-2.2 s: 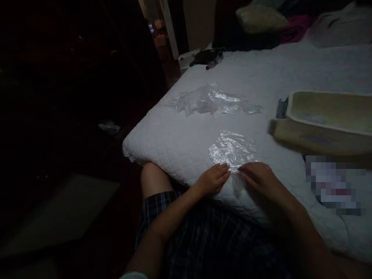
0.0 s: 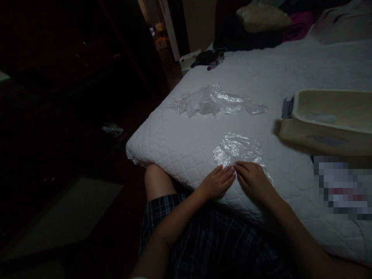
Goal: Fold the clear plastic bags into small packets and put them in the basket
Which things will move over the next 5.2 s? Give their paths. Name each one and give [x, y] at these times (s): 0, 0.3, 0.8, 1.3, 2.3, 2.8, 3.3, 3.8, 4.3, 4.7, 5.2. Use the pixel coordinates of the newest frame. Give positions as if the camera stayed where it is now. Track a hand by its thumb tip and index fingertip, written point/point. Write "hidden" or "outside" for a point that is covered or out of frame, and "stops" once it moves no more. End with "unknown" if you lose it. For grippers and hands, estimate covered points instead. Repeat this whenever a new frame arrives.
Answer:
left hand: [228, 185]/[235, 176] [227, 185]/[235, 176] [226, 184]/[234, 177] [242, 187]/[246, 175] [242, 188]/[246, 177] [242, 188]/[246, 177] [242, 188]/[246, 176] [241, 187]/[246, 176] [222, 159]/[227, 152] [218, 144]/[218, 144] [219, 148]/[219, 146]
right hand: [238, 173]/[233, 167] [238, 172]/[232, 166] [264, 166]/[257, 161] [267, 168]/[262, 165] [258, 166]/[261, 165] [256, 165]/[254, 164] [254, 166]/[251, 161] [252, 169]/[246, 168] [265, 159]/[262, 156] [257, 149]/[257, 150] [254, 150]/[255, 149]

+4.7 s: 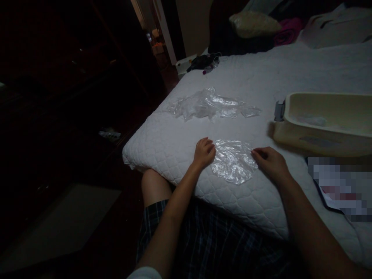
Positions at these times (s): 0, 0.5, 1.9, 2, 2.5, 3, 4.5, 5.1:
left hand: [214, 147]/[215, 147] [216, 151]/[215, 149] [214, 151]/[215, 149] [214, 151]/[216, 150] [214, 150]/[216, 150] [217, 155]/[216, 149] [216, 156]/[212, 160] [216, 160]/[212, 160]
right hand: [252, 152]/[253, 152] [250, 152]/[251, 151] [255, 155]/[253, 155] [254, 156]/[253, 156] [255, 157]/[251, 157] [252, 155]/[252, 155] [253, 161]/[253, 166] [247, 161]/[249, 164]

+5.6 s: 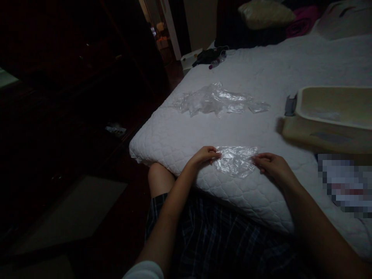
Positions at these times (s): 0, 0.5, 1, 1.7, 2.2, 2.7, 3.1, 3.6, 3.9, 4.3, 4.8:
left hand: [223, 156]/[218, 154] [222, 159]/[219, 156] [222, 157]/[218, 156] [215, 158]/[220, 156] [215, 162]/[223, 160] [217, 166]/[222, 161] [227, 179]/[229, 166] stops
right hand: [250, 157]/[255, 159] [249, 159]/[254, 157] [250, 158]/[256, 159] [258, 160]/[258, 150] [237, 166]/[235, 150] [224, 183]/[227, 162] [224, 182]/[227, 163] [228, 181]/[228, 163] [240, 173]/[240, 157] [246, 164]/[253, 147] [243, 169]/[237, 163]

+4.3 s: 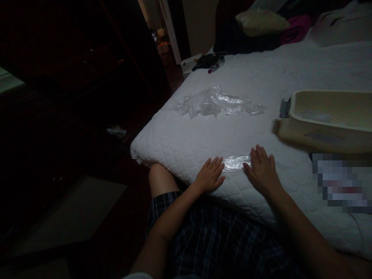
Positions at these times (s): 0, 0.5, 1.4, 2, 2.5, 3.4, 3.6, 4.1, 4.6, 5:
left hand: [224, 178]/[225, 165] [226, 178]/[227, 165] [232, 165]/[233, 160] [231, 165]/[233, 163] [232, 164]/[232, 162] [233, 159]/[232, 163] [233, 160]/[232, 163] [232, 161]/[230, 163] [232, 161]/[229, 161] [234, 163]/[235, 162]
right hand: [244, 163]/[251, 148] [241, 169]/[236, 163] [248, 165]/[242, 159] [247, 166]/[241, 162] [246, 166]/[243, 163] [244, 162]/[244, 161] [244, 162]/[246, 157] [243, 163]/[244, 160] [243, 163]/[241, 161] [243, 163]/[241, 162]

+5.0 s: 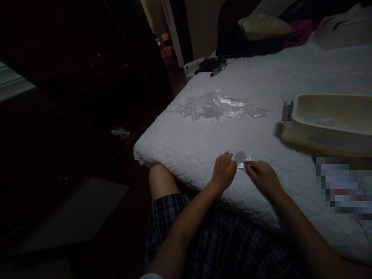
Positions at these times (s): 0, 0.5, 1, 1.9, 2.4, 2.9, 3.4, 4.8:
clear plastic bag: [241, 162] [242, 163] [245, 161] [243, 162] [243, 159] [245, 160] [248, 164] [351, 137]
left hand: [236, 166]/[237, 165] [238, 167]/[242, 163] [238, 168]/[242, 164] [236, 162]/[234, 155] [235, 160]/[232, 160] [235, 162]/[234, 162] [237, 164]/[237, 164] [267, 156]/[272, 149]
right hand: [245, 166]/[243, 164] [246, 165]/[243, 163] [250, 171]/[245, 163] [253, 163]/[247, 160] [258, 156]/[258, 152] [248, 161]/[250, 165] [254, 161]/[254, 164] [363, 133]/[371, 125]

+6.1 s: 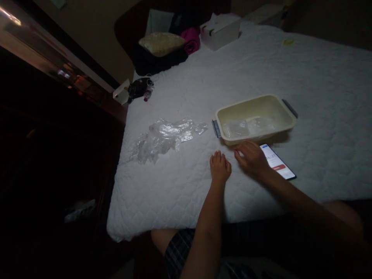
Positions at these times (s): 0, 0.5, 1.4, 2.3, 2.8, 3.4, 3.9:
clear plastic bag: [184, 128] [184, 128] [185, 130] [188, 135] [196, 171] [198, 190] [199, 194]
left hand: [227, 162]/[225, 154] [206, 191]/[205, 182] [187, 140]/[187, 133] [179, 138]/[181, 135] [194, 182]/[189, 181] [197, 200]/[197, 200] [197, 205]/[198, 203]
right hand: [234, 153]/[232, 155] [210, 175]/[206, 168] [208, 174]/[204, 169] [208, 174]/[204, 169] [208, 175]/[204, 169] [210, 182]/[206, 174] [219, 207]/[210, 187]

